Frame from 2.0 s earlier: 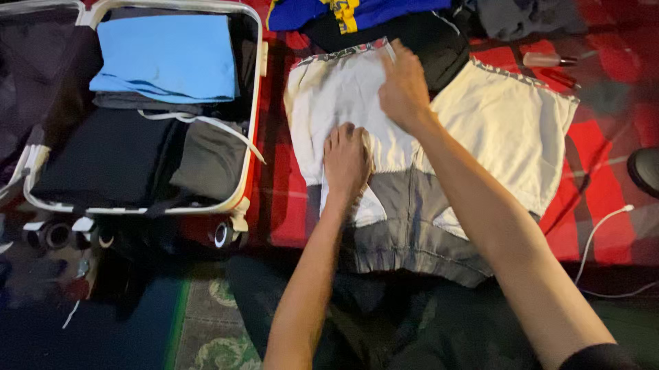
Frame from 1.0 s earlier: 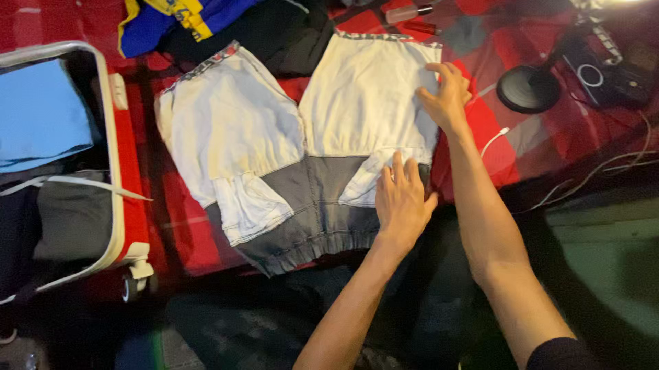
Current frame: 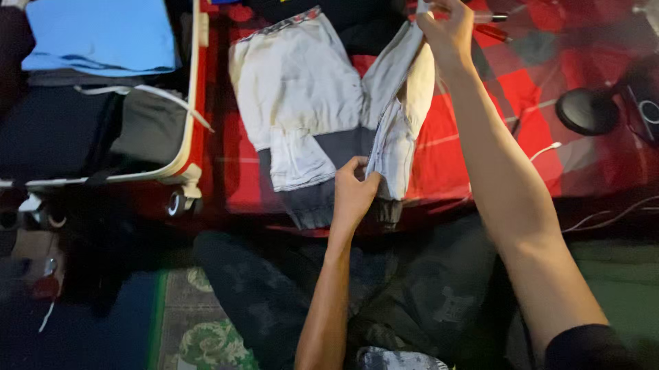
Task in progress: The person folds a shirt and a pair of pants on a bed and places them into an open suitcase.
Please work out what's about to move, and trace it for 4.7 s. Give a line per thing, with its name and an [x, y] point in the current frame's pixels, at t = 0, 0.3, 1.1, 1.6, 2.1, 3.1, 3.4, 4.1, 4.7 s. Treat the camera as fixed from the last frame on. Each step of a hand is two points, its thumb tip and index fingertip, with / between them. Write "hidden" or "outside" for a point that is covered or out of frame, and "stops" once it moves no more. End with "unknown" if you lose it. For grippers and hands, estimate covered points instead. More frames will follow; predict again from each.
white and gray shorts: [345, 121] [322, 118] [315, 114] [309, 116] [303, 114] stops
left hand: [377, 171]/[376, 166] [342, 179]/[342, 174] [302, 193]/[302, 207] [295, 192]/[295, 204] [300, 111]/[295, 97] [285, 84]/[267, 61] [279, 73]/[256, 51] [289, 99]/[273, 74] [293, 139]/[282, 114]
right hand: [422, 16]/[426, 6] [332, 5]/[345, 6] [242, 74]/[232, 37] [283, 115]/[271, 89] [306, 150]/[295, 128] [306, 67]/[294, 42] [302, 59]/[292, 34] [306, 72]/[315, 34] [312, 124]/[301, 101]

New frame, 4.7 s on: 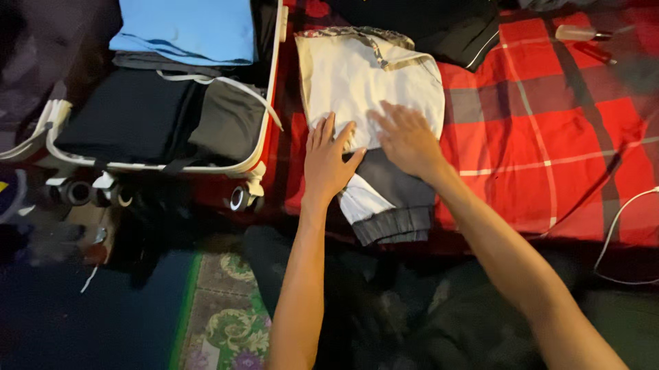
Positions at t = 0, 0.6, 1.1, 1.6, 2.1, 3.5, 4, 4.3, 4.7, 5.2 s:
white and gray shorts: [373, 132] [373, 132] [373, 132] [373, 132] [378, 129] [397, 144] stops
left hand: [361, 150]/[353, 123] [365, 173]/[354, 144] [368, 181]/[366, 155] [333, 204]/[348, 185] [346, 193]/[358, 162] [373, 146]/[362, 118] [371, 146]/[361, 118] [369, 144]/[360, 118] [376, 186]/[376, 154] [393, 199]/[403, 180]
right hand: [381, 135]/[372, 111] [375, 161]/[370, 134] [398, 162]/[390, 137] [447, 190]/[435, 173] [439, 166]/[420, 152] [392, 97]/[380, 69] [399, 95]/[397, 69] [433, 157]/[426, 133] [501, 163]/[489, 141] [484, 163]/[461, 141]

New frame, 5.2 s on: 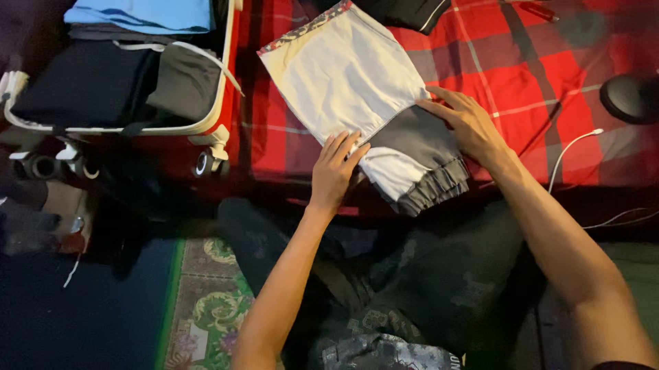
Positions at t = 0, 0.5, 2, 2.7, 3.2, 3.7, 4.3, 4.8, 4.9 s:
white and gray shorts: [362, 106] [357, 85] [350, 90] [348, 92] [356, 97] stops
left hand: [359, 163]/[366, 142] [343, 116]/[343, 123] [320, 101]/[314, 107] [343, 150]/[314, 130] [335, 160]/[323, 144] [353, 114]/[341, 89] [354, 117]/[336, 86] [346, 115]/[334, 88] [346, 117]/[334, 88]
right hand: [441, 124]/[419, 103] [418, 81]/[415, 76] [382, 64]/[383, 52] [432, 64]/[426, 61] [441, 65]/[435, 60] [354, 108]/[346, 81] [366, 96]/[363, 69] [361, 136]/[355, 105] [366, 120]/[359, 91]

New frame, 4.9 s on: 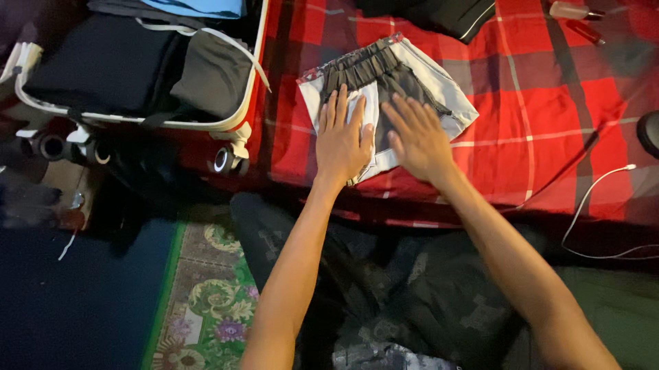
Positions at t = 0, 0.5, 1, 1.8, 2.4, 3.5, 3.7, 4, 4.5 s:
white and gray shorts: [383, 107] [383, 107] [383, 107] [383, 107] [381, 107] [353, 108] [351, 106] [350, 111] [343, 121]
left hand: [370, 128]/[361, 96] [367, 132]/[359, 99] [363, 152]/[342, 116] [369, 144]/[365, 122] [402, 126]/[394, 93] [342, 78]/[328, 71] [328, 53]/[313, 55] [309, 62]/[285, 44] [365, 129]/[344, 78]
right hand: [390, 134]/[386, 102] [416, 100]/[412, 73] [431, 120]/[432, 94] [452, 97]/[471, 70] [415, 97]/[433, 77] [351, 161]/[337, 127] [344, 174]/[332, 134] [337, 191]/[324, 156] [363, 184]/[340, 180]

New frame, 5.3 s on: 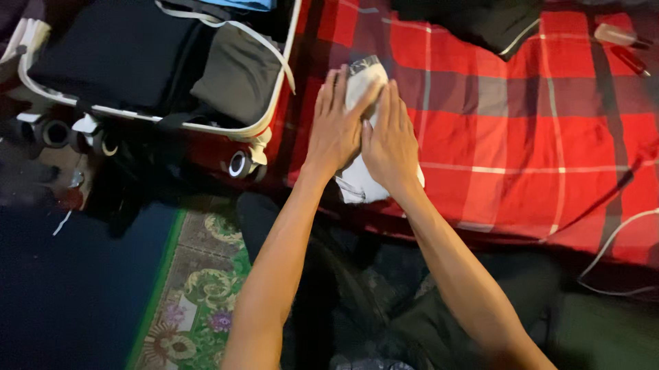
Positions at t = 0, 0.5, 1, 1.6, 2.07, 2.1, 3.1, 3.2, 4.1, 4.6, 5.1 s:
white and gray shorts: [373, 134] [373, 134] [373, 134] [373, 134] [359, 125] [356, 124] [393, 116] [390, 135] [394, 144] stops
left hand: [361, 116]/[370, 79] [358, 94]/[369, 66] [349, 102]/[354, 76] [352, 101]/[350, 75] [351, 118]/[316, 81] [350, 124]/[309, 86] [409, 136]/[422, 110] [408, 170]/[426, 145] [367, 162]/[355, 128] [369, 163]/[349, 127] [380, 164]/[363, 124]
right hand: [366, 123]/[388, 86] [350, 150]/[381, 105] [357, 107]/[358, 74] [360, 136]/[375, 97] [367, 157]/[388, 121] [368, 158]/[389, 122] [465, 134]/[472, 112] [486, 139]/[499, 121] [369, 146]/[368, 111] [405, 109]/[406, 84] [450, 112]/[455, 90]

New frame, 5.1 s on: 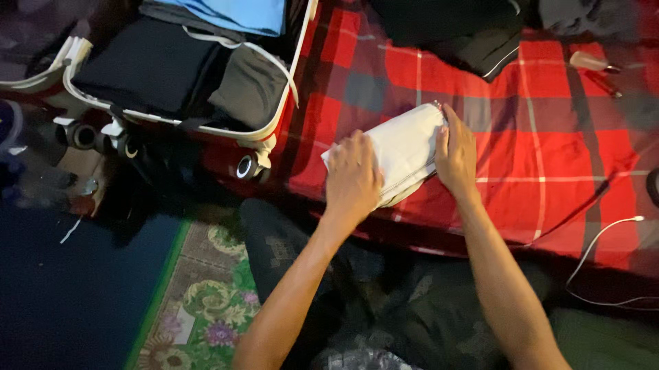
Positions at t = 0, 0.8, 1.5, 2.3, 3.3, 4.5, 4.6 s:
white and gray shorts: [391, 154] [396, 144] [404, 133] [384, 72] [302, 64] [293, 41] [292, 37]
folded gray garment: [249, 88] [249, 88] [249, 88] [248, 88] [245, 72] [232, 75] [228, 72]
left hand: [381, 172]/[365, 136] [366, 200]/[370, 166] [361, 151]/[359, 132] [267, 93]/[252, 44] [258, 83]/[221, 49] [282, 96]/[273, 55] [284, 97]/[272, 54]
right hand: [442, 125]/[445, 107] [448, 122]/[456, 108] [380, 184]/[380, 118] [383, 47]/[387, 52] [288, 38]/outside [325, 61]/[312, 35] [316, 105]/[308, 90]

